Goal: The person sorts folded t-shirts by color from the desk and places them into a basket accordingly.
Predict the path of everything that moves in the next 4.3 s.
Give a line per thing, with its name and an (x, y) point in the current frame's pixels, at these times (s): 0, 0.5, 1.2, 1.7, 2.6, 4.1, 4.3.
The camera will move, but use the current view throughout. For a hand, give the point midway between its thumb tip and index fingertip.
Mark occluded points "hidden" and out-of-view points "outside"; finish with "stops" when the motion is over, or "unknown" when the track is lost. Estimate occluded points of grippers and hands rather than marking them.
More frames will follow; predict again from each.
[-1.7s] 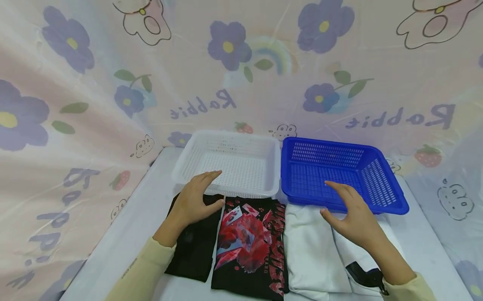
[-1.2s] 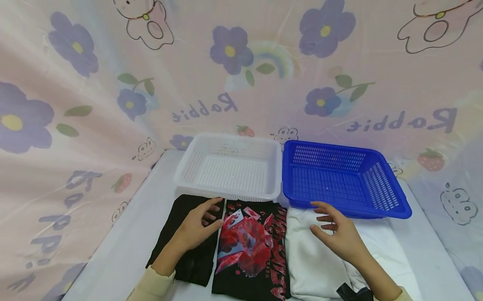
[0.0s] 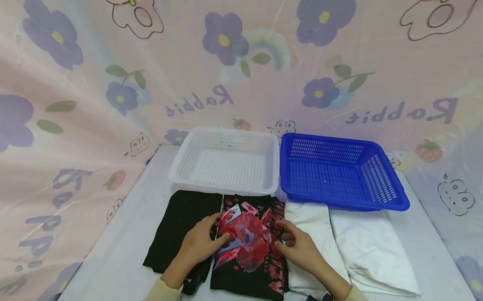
black t-shirt with red print: (250, 242) (249, 243) (250, 242) (249, 243) (253, 247) (267, 229) (268, 219)
left hand: (228, 225) (229, 227) (232, 226) (234, 227) (239, 233) (243, 211) (243, 204)
right hand: (276, 234) (269, 234) (266, 230) (264, 232) (270, 237) (288, 214) (289, 204)

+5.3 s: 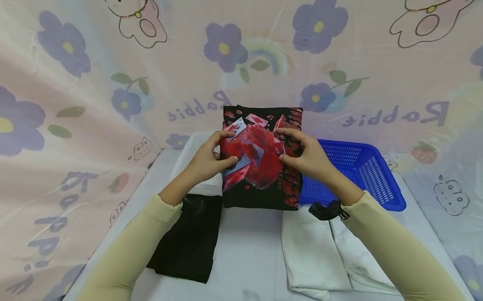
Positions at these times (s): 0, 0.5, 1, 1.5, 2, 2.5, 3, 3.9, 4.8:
black t-shirt with red print: (262, 157) (250, 144) (244, 150) (242, 160) (240, 164) stops
left hand: (238, 147) (230, 133) (227, 139) (227, 150) (225, 156) (224, 160) (223, 162) (222, 165) (221, 174)
right hand: (280, 143) (265, 128) (256, 137) (254, 151) (252, 158) (250, 163) stops

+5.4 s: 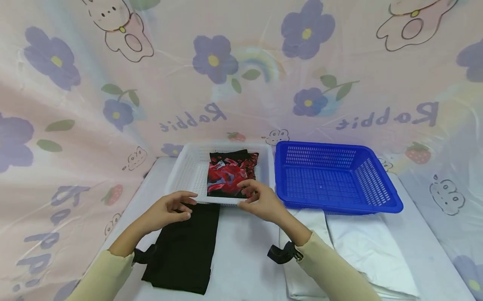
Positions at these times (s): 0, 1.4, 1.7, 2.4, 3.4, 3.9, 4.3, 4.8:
plain black t-shirt: (186, 247) (186, 247) (185, 244) (184, 245) (187, 246) (196, 229) (210, 200) (223, 167)
left hand: (195, 206) (169, 230) (171, 229) (173, 230) (176, 231) (182, 217) (196, 192) (210, 157)
right hand: (239, 197) (206, 239) (202, 242) (194, 243) (196, 243) (205, 225) (218, 193) (231, 156)

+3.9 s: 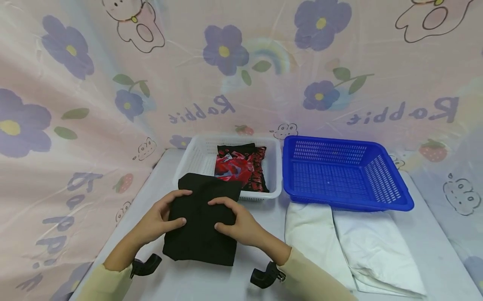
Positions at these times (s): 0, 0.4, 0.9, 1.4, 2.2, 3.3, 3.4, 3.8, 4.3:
plain black t-shirt: (203, 219) (217, 192) (231, 160) (235, 158) (237, 167) stops
left hand: (190, 208) (204, 183) (218, 149) (225, 144) (222, 161) (237, 175) (243, 180) (256, 193) (271, 210)
right hand: (212, 216) (225, 185) (239, 149) (242, 144) (248, 161) (267, 167) (272, 172) (293, 188) (319, 208)

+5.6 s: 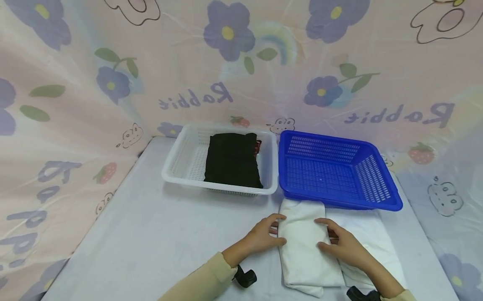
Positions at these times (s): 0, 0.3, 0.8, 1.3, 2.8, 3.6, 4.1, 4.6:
folded white t-shirt: (307, 245) (307, 244) (308, 245) (305, 251) (303, 227) (315, 209) (326, 198) (325, 181)
left hand: (289, 232) (291, 234) (295, 239) (294, 245) (295, 214) (305, 196) (313, 186) (314, 169)
right hand: (318, 234) (317, 236) (316, 240) (314, 246) (317, 224) (328, 202) (334, 195) (333, 176)

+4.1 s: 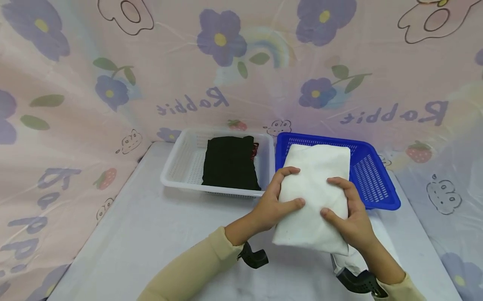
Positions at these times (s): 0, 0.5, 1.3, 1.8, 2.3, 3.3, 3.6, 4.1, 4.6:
folded white t-shirt: (314, 197) (315, 181) (315, 160) (311, 162) (310, 166) (305, 170) stops
left hand: (306, 186) (308, 170) (304, 147) (296, 155) (297, 157) (290, 156) (293, 158) (304, 169) (325, 202)
right hand: (328, 194) (327, 176) (325, 149) (319, 153) (317, 158) (311, 166) (316, 174) (329, 173) (347, 189)

